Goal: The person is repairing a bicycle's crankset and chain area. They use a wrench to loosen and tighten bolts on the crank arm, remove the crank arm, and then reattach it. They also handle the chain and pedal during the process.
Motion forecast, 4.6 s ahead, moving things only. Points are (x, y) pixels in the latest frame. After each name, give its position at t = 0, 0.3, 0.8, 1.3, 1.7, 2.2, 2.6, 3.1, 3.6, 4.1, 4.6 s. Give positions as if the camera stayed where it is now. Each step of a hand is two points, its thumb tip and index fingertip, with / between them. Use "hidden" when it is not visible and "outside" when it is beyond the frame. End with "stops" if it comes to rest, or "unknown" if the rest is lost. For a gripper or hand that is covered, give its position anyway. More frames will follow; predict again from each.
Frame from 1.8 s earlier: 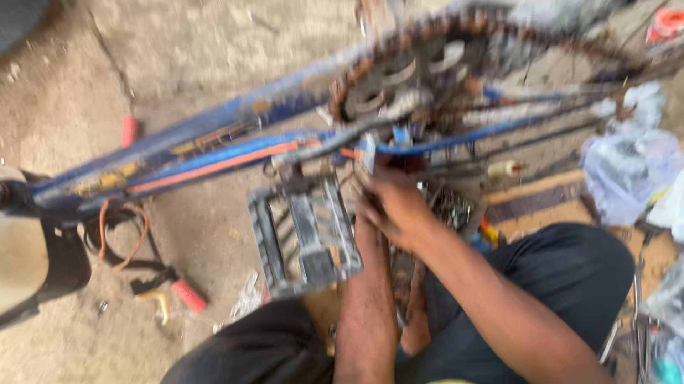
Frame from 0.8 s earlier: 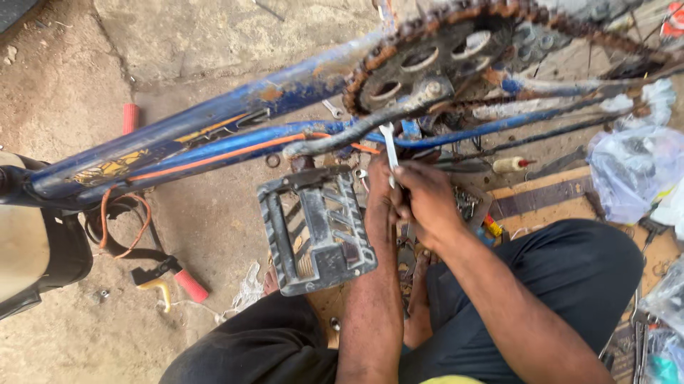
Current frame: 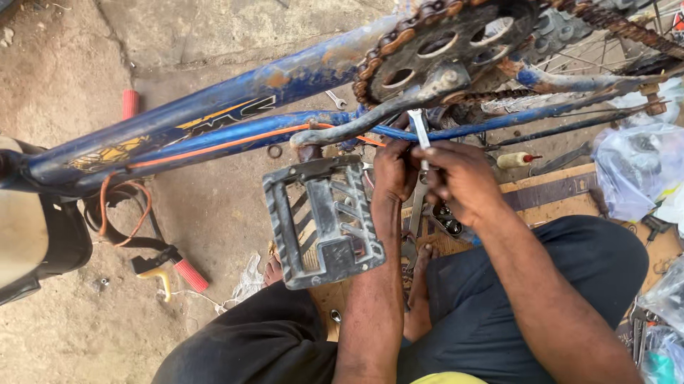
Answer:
small silver wrench: (423, 140) (372, 137) (393, 116) (391, 116) (412, 139) (404, 134) (417, 137) (395, 144) (391, 116) (387, 123) (413, 133)
left hand: (409, 140)/(415, 125) (411, 154)/(415, 139) (409, 153)/(413, 138) (406, 141)/(407, 122) (402, 142)/(408, 130) (403, 140)/(405, 127) (400, 136)/(404, 120) (407, 135)/(411, 117) (407, 142)/(409, 126) (402, 142)/(404, 127) (399, 141)/(401, 126)
right hand: (417, 152)/(403, 157) (376, 146)/(366, 151) (378, 132)/(367, 137) (384, 123)/(372, 127) (413, 156)/(405, 161) (396, 141)/(386, 142) (414, 157)/(405, 163) (396, 158)/(386, 165) (380, 126)/(370, 133) (381, 129)/(366, 133) (403, 145)/(390, 155)

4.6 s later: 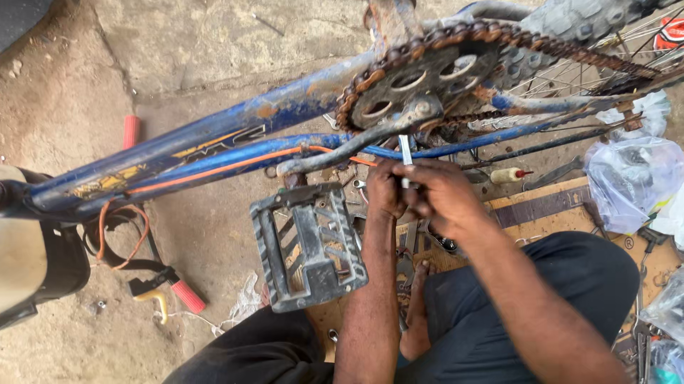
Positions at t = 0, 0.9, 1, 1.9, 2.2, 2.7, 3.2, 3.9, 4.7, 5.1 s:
small silver wrench: (406, 157) (374, 174) (370, 175) (385, 156) (394, 165) (371, 172) (410, 162) (413, 162) (376, 143) (412, 162)
left hand: (396, 161)/(398, 147) (400, 179)/(402, 164) (398, 175)/(403, 161) (393, 164)/(393, 165) (377, 161)/(381, 146) (392, 171)/(392, 155) (395, 162)/(402, 159) (400, 161)/(404, 160) (399, 170)/(403, 169) (401, 166)/(405, 164)
right hand: (397, 168)/(385, 178) (359, 162)/(351, 160) (371, 182)/(360, 181) (381, 157)/(374, 164) (397, 183)/(389, 189) (372, 177)/(362, 182) (410, 176)/(400, 179) (410, 171)/(401, 177) (372, 150)/(365, 161) (405, 171)/(397, 180)

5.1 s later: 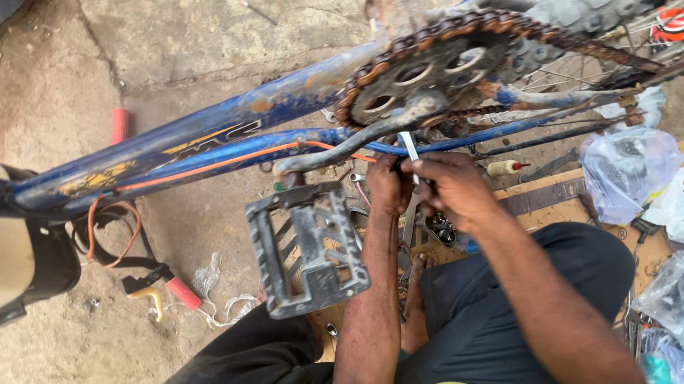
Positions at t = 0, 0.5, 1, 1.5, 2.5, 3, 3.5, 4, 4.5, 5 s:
small silver wrench: (411, 153) (412, 147) (408, 147) (391, 141) (401, 145) (406, 139) (403, 141) (404, 140) (372, 139) (494, 160)
rusty blue bicycle: (331, 123) (331, 123) (331, 123) (331, 123) (331, 123) (331, 123) (331, 123) (331, 123) (331, 123) (367, 96)
left hand: (399, 157)/(403, 154) (398, 155)/(403, 151) (396, 161)/(397, 157) (405, 163)/(402, 158) (388, 148)/(396, 145) (396, 158)/(397, 156) (395, 158)/(396, 144) (396, 158)/(393, 162) (377, 141)/(387, 136) (358, 151)/(351, 152)
right hand: (405, 162)/(396, 171) (410, 166)/(404, 171) (406, 165)/(399, 173) (379, 143)/(372, 149) (398, 162)/(387, 168) (394, 146)/(381, 156) (401, 164)/(390, 170) (399, 149)/(385, 159) (354, 150)/(346, 160) (473, 154)/(460, 164)

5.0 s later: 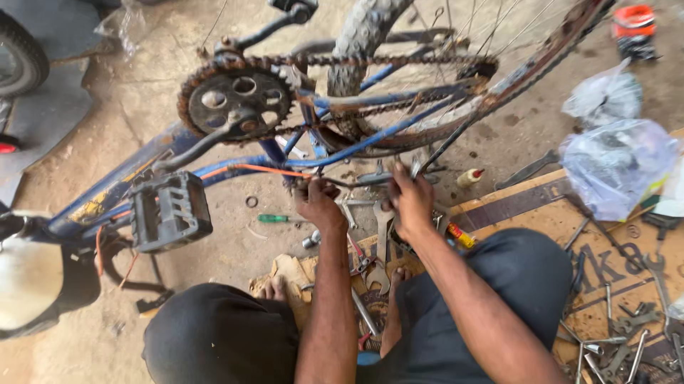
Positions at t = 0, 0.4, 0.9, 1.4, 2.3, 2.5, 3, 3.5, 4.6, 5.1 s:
small silver wrench: (415, 170) (411, 168) (414, 171) (397, 188) hidden hidden (443, 177) (589, 54) (349, 223) (352, 221)
rusty blue bicycle: (267, 133) (270, 149) (274, 139) (272, 147) (284, 142) (290, 142) (296, 145) (294, 147) (290, 135) (282, 143)
left hand: (315, 180)/(310, 182) (370, 172)/(349, 157) (370, 162)/(347, 155) (366, 158)/(348, 156) (358, 169)/(355, 158) (357, 169)/(354, 160) (354, 170)/(351, 159) (379, 159)/(359, 154) (367, 165)/(358, 159) (358, 162)/(356, 161)
right hand: (393, 167)/(388, 177) (423, 147)/(408, 154) (425, 151)/(404, 158) (389, 170)/(384, 170) (384, 162)/(376, 163) (384, 159)/(378, 160) (425, 172)/(424, 175) (620, 11)/(610, 12) (386, 233)/(384, 227) (386, 240)/(382, 232)

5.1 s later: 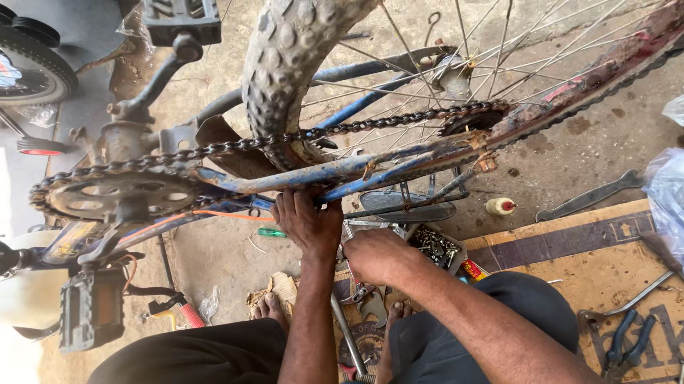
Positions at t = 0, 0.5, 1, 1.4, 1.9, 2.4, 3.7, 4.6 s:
rusty blue bicycle: (203, 187) (207, 184) (224, 191) stops
grey pedal with crank arm: (92, 309) (92, 309) (92, 309) (92, 309) (191, 262) (268, 250) (220, 270) (250, 264)
left hand: (328, 185)/(318, 189) (335, 188)/(318, 188) (215, 225)/(211, 213) (44, 290)/(14, 277) (224, 252)/(203, 232) (284, 239)/(294, 210) (243, 260)/(234, 253) (265, 258)/(264, 243)
right hand: (365, 270)/(364, 259) (363, 264)/(364, 261) (365, 230)/(366, 231) (361, 230)/(364, 225) (366, 236)/(370, 226) (356, 244)/(359, 233) (352, 246)/(356, 232) (353, 211)/(350, 207)

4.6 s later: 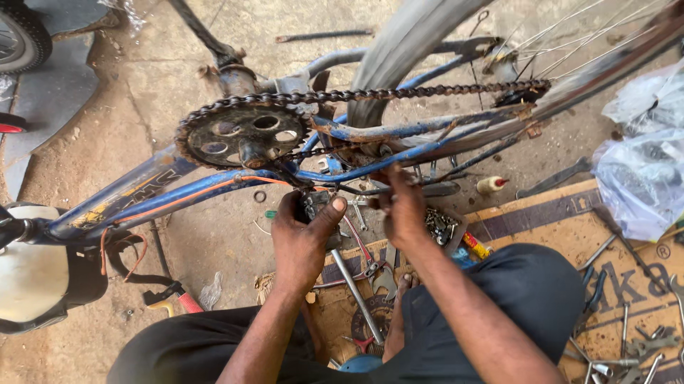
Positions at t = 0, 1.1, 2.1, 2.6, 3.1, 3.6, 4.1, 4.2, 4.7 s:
dull steel spanner: hidden hidden hidden hidden hidden hidden (445, 175) (441, 174) (405, 61)
grey pedal with crank arm: (320, 213) (317, 231) (326, 247) (355, 205) (419, 229) (399, 198) (110, 303) (111, 289) (107, 307)
left hand: (339, 203)/(321, 200) (327, 215)/(316, 209) (300, 230)/(328, 213) (359, 225)/(358, 210) (312, 244)/(257, 208) (444, 203)/(439, 170) (159, 269)/(134, 304) (143, 264)/(131, 303) (160, 255)/(118, 270)
right hand: (395, 173)/(384, 175) (380, 166)/(365, 177) (400, 172)/(380, 183) (439, 176)/(424, 177) (416, 206)/(398, 197) (424, 185)/(416, 187) (432, 184)/(436, 167) (428, 188)/(427, 170) (409, 41)/(393, 9)

